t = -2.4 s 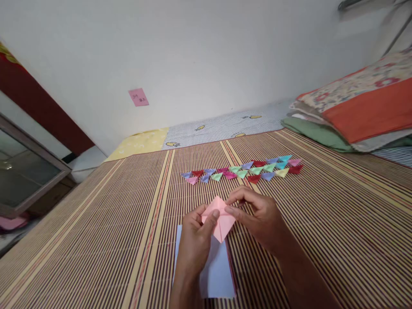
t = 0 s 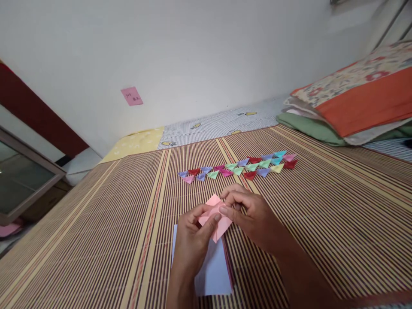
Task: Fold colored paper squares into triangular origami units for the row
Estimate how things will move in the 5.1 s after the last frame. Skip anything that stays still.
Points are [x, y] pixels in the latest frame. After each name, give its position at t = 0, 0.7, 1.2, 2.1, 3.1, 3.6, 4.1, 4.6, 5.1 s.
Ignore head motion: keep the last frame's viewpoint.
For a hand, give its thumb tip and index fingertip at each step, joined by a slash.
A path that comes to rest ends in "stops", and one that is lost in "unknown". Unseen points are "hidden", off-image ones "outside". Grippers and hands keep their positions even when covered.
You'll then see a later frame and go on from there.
pink origami paper: [216, 218] [216, 214] [217, 215] [219, 215] [227, 229] [223, 217] [229, 223] [221, 206] [210, 197]
left hand: [223, 214]/[223, 218] [212, 205]/[210, 201] [213, 205]/[212, 205] [214, 205]/[207, 205] [226, 211]/[226, 214] [215, 204]/[215, 213] [216, 207]/[214, 217] [204, 203]/[204, 215] [196, 199]/[198, 213]
right hand: [222, 206]/[230, 217] [224, 205]/[231, 216] [222, 204]/[231, 216] [224, 200]/[227, 198] [223, 209]/[228, 212] [220, 207]/[229, 213] [229, 198]/[241, 215] [242, 184]/[232, 200] [210, 214]/[208, 223]

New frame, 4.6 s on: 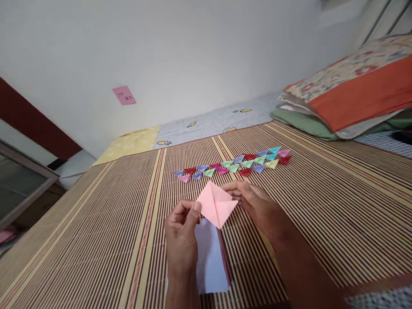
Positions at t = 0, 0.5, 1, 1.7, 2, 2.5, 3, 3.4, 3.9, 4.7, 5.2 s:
pink origami paper: [216, 204] [204, 196] [214, 195] [222, 193] [220, 193] [221, 196] [223, 194] [224, 190] [218, 201] [201, 205] [202, 203]
left hand: [198, 203]/[199, 214] [190, 199]/[193, 213] [200, 201]/[204, 208] [210, 201]/[211, 202] [205, 203]/[207, 203] [204, 201]/[209, 213] [213, 203]/[216, 213] [221, 203]/[221, 213] [207, 206]/[196, 193] [191, 201]/[197, 196] [201, 203]/[200, 202]
right hand: [235, 182]/[226, 198] [204, 213]/[203, 223] [211, 197]/[207, 194] [218, 188]/[215, 187] [216, 190]/[212, 189] [213, 195]/[214, 199] [215, 193]/[216, 192] [223, 192]/[221, 192] [222, 202]/[224, 210] [211, 208]/[203, 211] [210, 203]/[212, 215]

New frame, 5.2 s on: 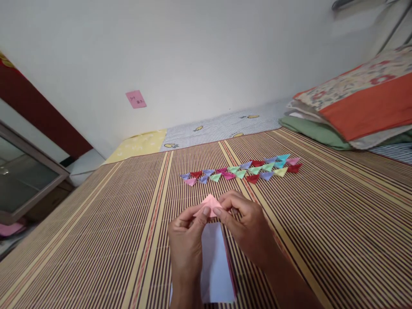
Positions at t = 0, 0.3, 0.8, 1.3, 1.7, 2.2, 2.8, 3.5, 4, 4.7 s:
pink origami paper: [210, 207] [211, 208] [212, 208] [215, 212] [216, 210] [225, 210] [222, 219] [216, 207] stops
left hand: [209, 207]/[208, 206] [209, 206]/[207, 204] [213, 207]/[210, 207] [214, 208]/[212, 209] [216, 206]/[215, 204] [226, 210]/[226, 217] [231, 217]/[228, 228] [219, 208]/[217, 215] [216, 207]/[213, 213] [214, 206]/[216, 211]
right hand: [218, 207]/[220, 220] [218, 207]/[223, 220] [219, 207]/[225, 221] [216, 204]/[216, 211] [219, 201]/[217, 209] [230, 195]/[232, 208] [223, 210]/[224, 216] [223, 202]/[223, 209] [225, 201]/[220, 207] [227, 199]/[220, 203]

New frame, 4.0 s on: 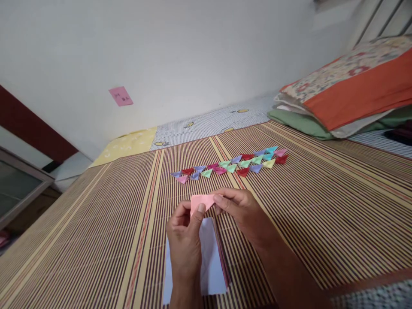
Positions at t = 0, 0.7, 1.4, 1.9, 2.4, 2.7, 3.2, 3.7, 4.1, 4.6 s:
pink origami paper: [201, 203] [202, 202] [209, 208] [214, 203] [211, 209] [212, 218] [216, 211] [218, 211] [199, 202] [193, 200]
left hand: [204, 204]/[202, 209] [202, 202]/[205, 207] [217, 205]/[215, 223] [217, 206]/[217, 224] [215, 207]/[217, 217] [210, 205]/[209, 217] [210, 205]/[209, 220] [213, 205]/[212, 221] [194, 202]/[195, 214] [193, 201]/[191, 210]
right hand: [213, 197]/[208, 203] [216, 195]/[209, 199] [213, 200]/[213, 207] [220, 191]/[221, 202] [211, 200]/[217, 209] [212, 206]/[224, 217] [211, 197]/[218, 208] [220, 189]/[231, 208] [206, 209]/[212, 225] [205, 212]/[208, 216]

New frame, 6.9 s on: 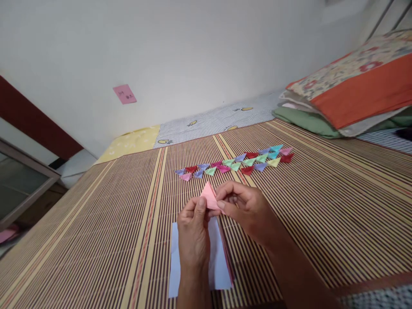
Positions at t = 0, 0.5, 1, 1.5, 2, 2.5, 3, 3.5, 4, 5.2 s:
pink origami paper: [210, 197] [210, 197] [212, 201] [206, 199] [204, 196] [199, 201] [196, 201] [208, 196] [212, 205] [215, 209]
left hand: [206, 196]/[209, 204] [203, 196]/[211, 202] [202, 197]/[211, 205] [201, 195]/[208, 195] [197, 197]/[199, 187] [191, 198]/[204, 186] [190, 194]/[197, 188] [202, 198]/[202, 197] [209, 199]/[213, 199] [208, 200]/[206, 202]
right hand: [219, 203]/[218, 203] [221, 201]/[217, 198] [222, 203]/[219, 203] [219, 198]/[208, 204] [207, 199]/[204, 206] [198, 212]/[194, 208] [214, 196]/[213, 196] [214, 193]/[214, 202] [220, 195]/[209, 198] [217, 197]/[218, 203]

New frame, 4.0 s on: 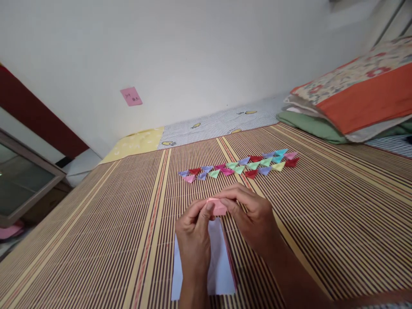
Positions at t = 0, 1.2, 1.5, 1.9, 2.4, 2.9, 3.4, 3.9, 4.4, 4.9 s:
pink origami paper: [218, 207] [220, 211] [218, 206] [221, 212] [221, 214] [223, 214] [222, 217] [208, 207] [213, 201] [211, 197]
left hand: [215, 201]/[218, 201] [213, 202]/[211, 204] [217, 205]/[216, 209] [217, 207]/[218, 212] [218, 207]/[219, 211] [219, 205]/[217, 205] [220, 207]/[219, 216] [203, 200]/[202, 206] stops
right hand: [226, 197]/[215, 200] [222, 199]/[224, 206] [222, 202]/[223, 207] [223, 207]/[223, 211] [225, 204]/[221, 208] [225, 201]/[224, 203] [220, 204]/[219, 200] [211, 211]/[214, 225] [220, 200]/[224, 211] [227, 192]/[227, 193]

